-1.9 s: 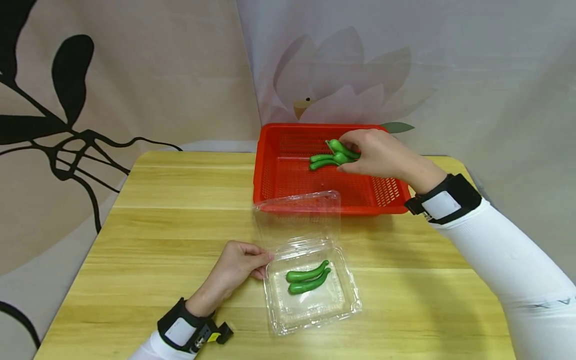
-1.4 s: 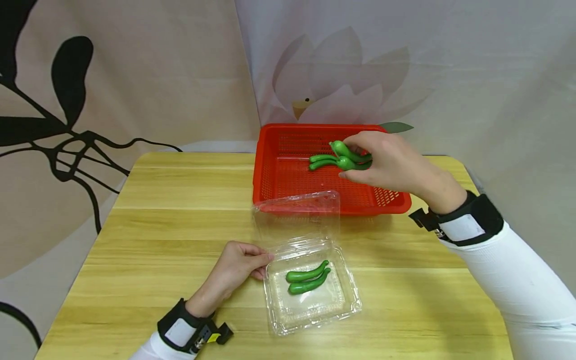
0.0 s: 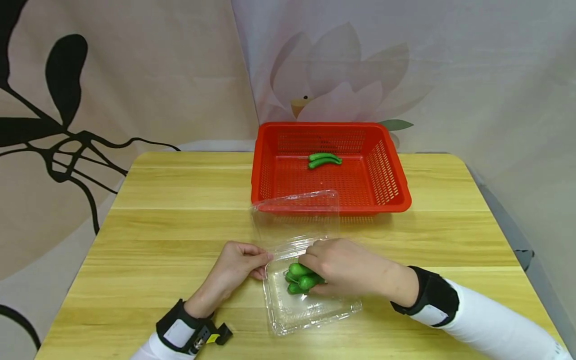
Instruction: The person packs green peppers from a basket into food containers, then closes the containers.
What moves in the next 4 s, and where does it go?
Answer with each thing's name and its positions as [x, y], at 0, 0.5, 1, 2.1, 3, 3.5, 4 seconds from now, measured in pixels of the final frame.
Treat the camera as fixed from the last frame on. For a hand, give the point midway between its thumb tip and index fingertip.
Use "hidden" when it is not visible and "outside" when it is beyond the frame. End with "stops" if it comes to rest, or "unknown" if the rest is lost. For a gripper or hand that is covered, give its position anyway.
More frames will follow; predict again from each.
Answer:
pair of green peppers: [305, 276] [304, 297] [304, 299] [306, 301] [317, 300] stops
right hand: [302, 280] [306, 300] [306, 302] [307, 300] [303, 228] [309, 166] [311, 147]

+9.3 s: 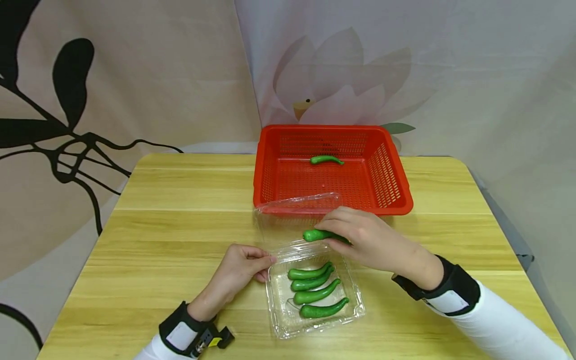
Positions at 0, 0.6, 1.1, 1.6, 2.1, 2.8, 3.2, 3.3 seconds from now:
green pepper: [321, 235] [308, 274] [304, 276] [305, 276] [307, 276] [314, 276] stops
right hand: [317, 239] [305, 276] [309, 282] [310, 280] [307, 276] [316, 217] [320, 166] [319, 158]

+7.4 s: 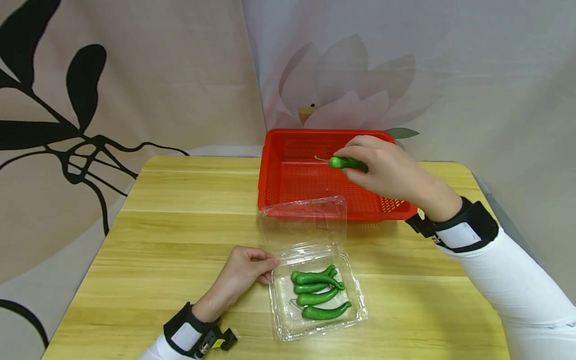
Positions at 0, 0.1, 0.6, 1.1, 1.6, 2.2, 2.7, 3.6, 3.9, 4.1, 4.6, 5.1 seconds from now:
green pepper: [347, 163] [348, 172] [343, 223] [329, 267] [320, 288] [318, 291] [318, 292] [338, 286] stops
left hand: [276, 262] [276, 262] [276, 262] [277, 262] [277, 262] [277, 262] [277, 262] [278, 255] [280, 253] stops
right hand: [336, 170] [336, 176] [329, 227] [316, 271] [315, 294] [315, 295] [313, 295] [327, 276] [338, 263] [348, 241] [356, 205] [359, 210]

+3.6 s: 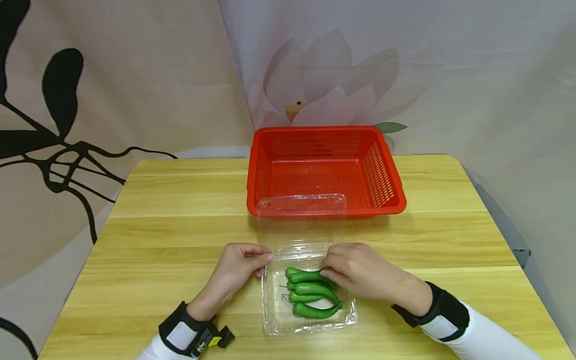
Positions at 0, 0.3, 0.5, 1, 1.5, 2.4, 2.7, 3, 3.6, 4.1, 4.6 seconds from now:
clear plastic clamshell container: [307, 272] [309, 272] [309, 271] [311, 269] [311, 269] [318, 277] [316, 274] stops
left hand: [270, 256] [271, 253] [271, 253] [272, 251] [273, 250] [272, 249] [271, 246] [271, 247] [268, 265] [270, 280] [270, 284]
right hand: [318, 274] [329, 260] [338, 238] [345, 201] [348, 207] [361, 257] [359, 274] [358, 288] [353, 302] [351, 304] [351, 296]

